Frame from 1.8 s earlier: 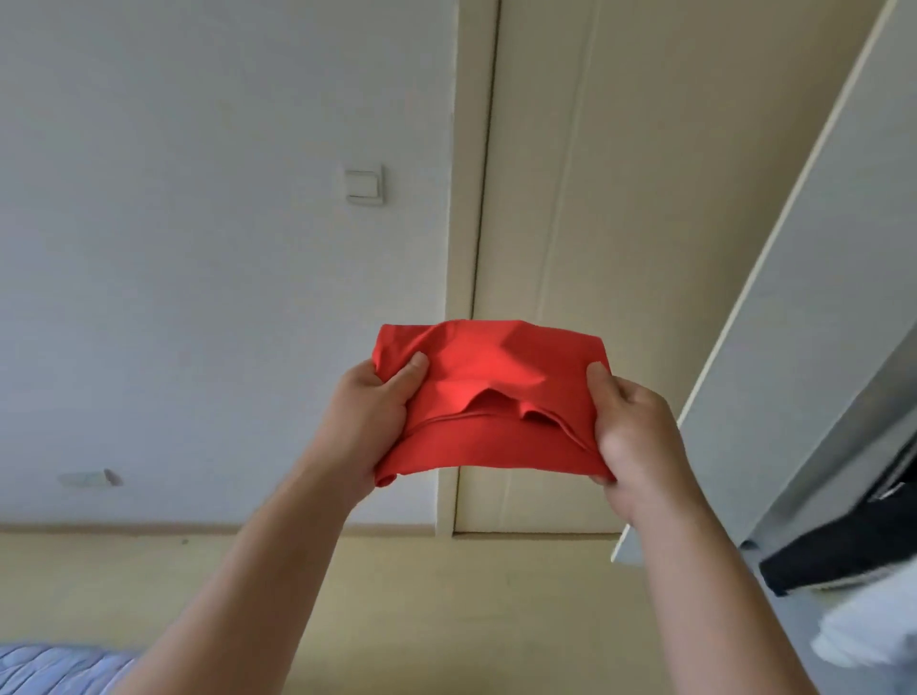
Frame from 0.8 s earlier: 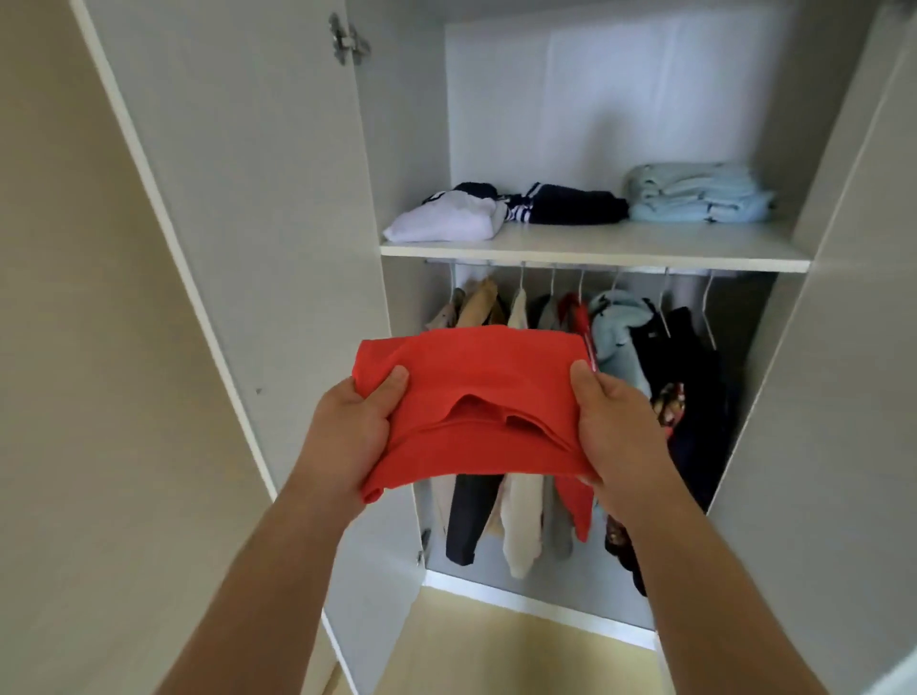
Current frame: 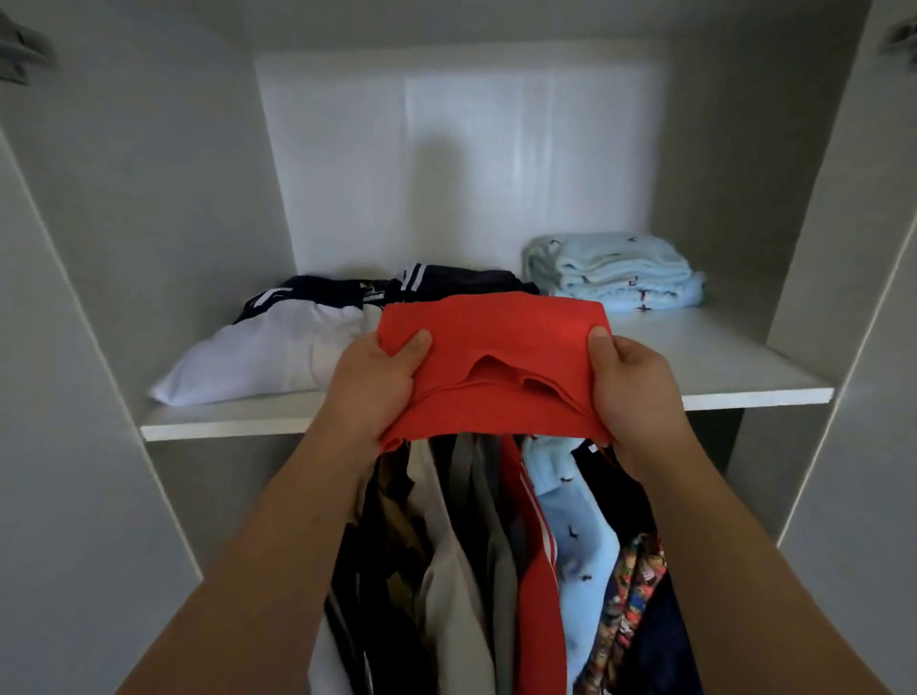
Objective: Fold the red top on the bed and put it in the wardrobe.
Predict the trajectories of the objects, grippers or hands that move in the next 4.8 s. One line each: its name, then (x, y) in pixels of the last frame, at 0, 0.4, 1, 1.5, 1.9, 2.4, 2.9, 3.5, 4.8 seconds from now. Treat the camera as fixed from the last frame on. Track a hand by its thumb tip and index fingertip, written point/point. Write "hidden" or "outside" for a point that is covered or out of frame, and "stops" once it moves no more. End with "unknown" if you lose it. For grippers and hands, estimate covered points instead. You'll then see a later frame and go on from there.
folded red top: (494, 367) (462, 305) (454, 273) (307, 260) (297, 286) (295, 304) (317, 282) stops
folded navy garment with white stripes: (466, 282) (466, 282) (466, 282) (466, 282) (466, 282) (466, 282) (466, 282) (480, 294) (470, 278)
left hand: (428, 323)/(428, 325) (426, 290)/(424, 297) (411, 273)/(410, 270) (212, 277)/(232, 245) (220, 270)/(229, 259) (295, 290)/(295, 280) (304, 273)/(292, 287) (439, 323)/(438, 290) (449, 315)/(442, 293)
right hand: (599, 323)/(580, 371) (562, 288)/(554, 329) (534, 259)/(523, 292) (353, 249)/(356, 282) (336, 286)/(359, 309) (299, 306)/(315, 292) (389, 248)/(403, 284) (516, 272)/(532, 292) (476, 246)/(489, 268)

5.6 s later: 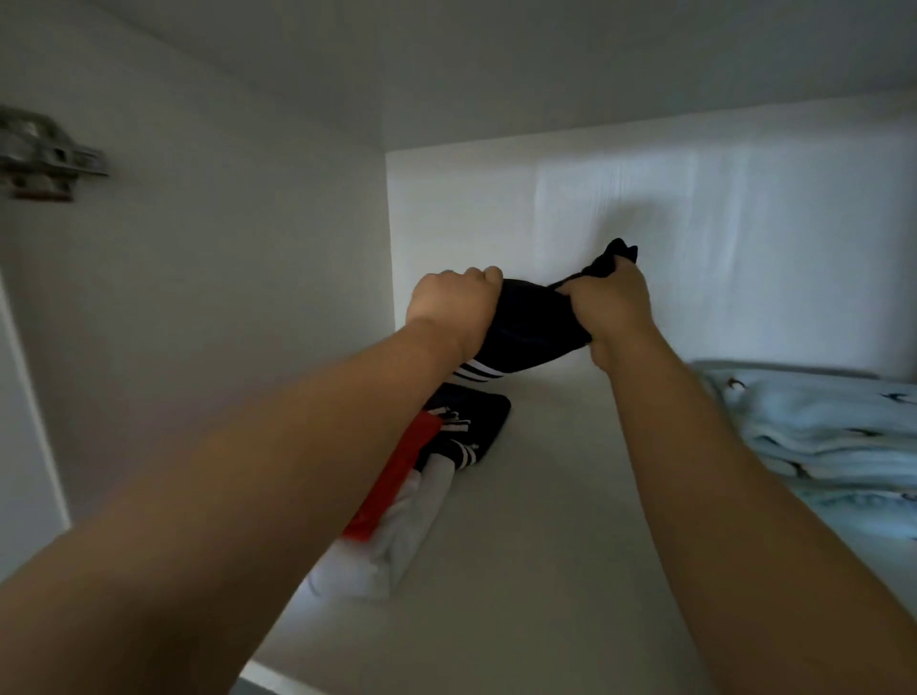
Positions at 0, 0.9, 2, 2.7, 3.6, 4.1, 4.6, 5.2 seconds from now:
folded navy garment with white stripes: (527, 322) (412, 380) (435, 405) stops
folded light blue patterned garment: (824, 444) (824, 444) (824, 444) (824, 444) (914, 491) (782, 437) (619, 418) (620, 626)
left hand: (461, 316)/(479, 278) (335, 404)/(365, 386) (359, 390)/(364, 389) (260, 565)/(262, 494) (802, 541)/(799, 454) (711, 490)/(709, 438) (546, 466)/(552, 422) (478, 604)/(500, 555)
right hand: (567, 296)/(608, 259) (433, 398)/(458, 397) (428, 388)/(450, 423) (367, 507)/(380, 541) outside (802, 506)/(786, 439) (618, 479)/(623, 425) (635, 558)/(642, 535)

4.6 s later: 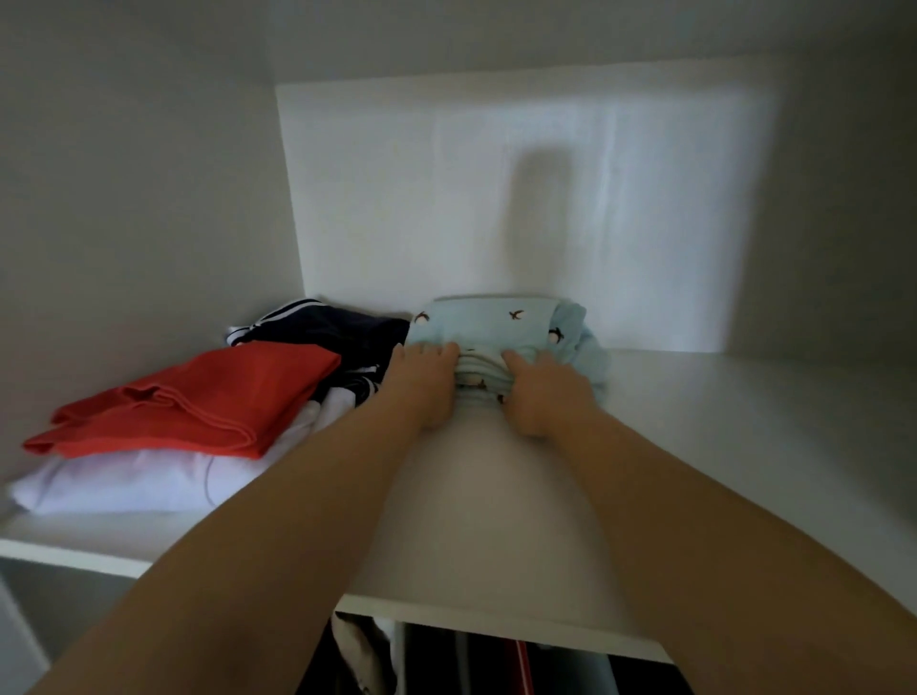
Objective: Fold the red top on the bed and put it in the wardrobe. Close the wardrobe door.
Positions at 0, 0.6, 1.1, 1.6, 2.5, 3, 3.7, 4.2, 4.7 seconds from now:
folded light blue patterned garment: (497, 344) (439, 469) stops
white wardrobe door with black knob: outside outside outside outside outside (80, 641) (273, 524) (266, 539) (268, 514)
left hand: (440, 392)/(448, 354) (352, 484)/(371, 447) outside unknown
right hand: (500, 397)/(507, 353) (464, 429)/(482, 419) unknown

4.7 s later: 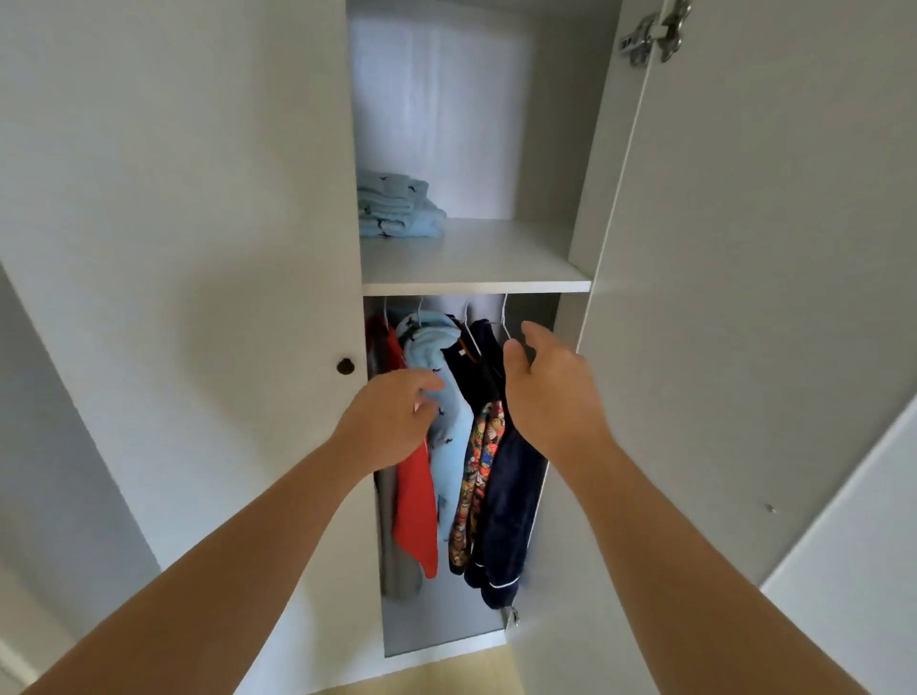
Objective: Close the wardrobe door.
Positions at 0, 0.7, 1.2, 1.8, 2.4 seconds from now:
white wardrobe door with black knob: (731, 330) (754, 364) (638, 373) (511, 292) (489, 296)
left hand: (428, 398)/(440, 382) (645, 441)/(657, 441) (532, 362)/(542, 364) (319, 333)/(322, 308) (316, 327)/(317, 299)
right hand: (516, 339)/(515, 330) (854, 399)/outside (680, 389)/(640, 399) (428, 364)/(415, 310) (407, 345)/(400, 287)

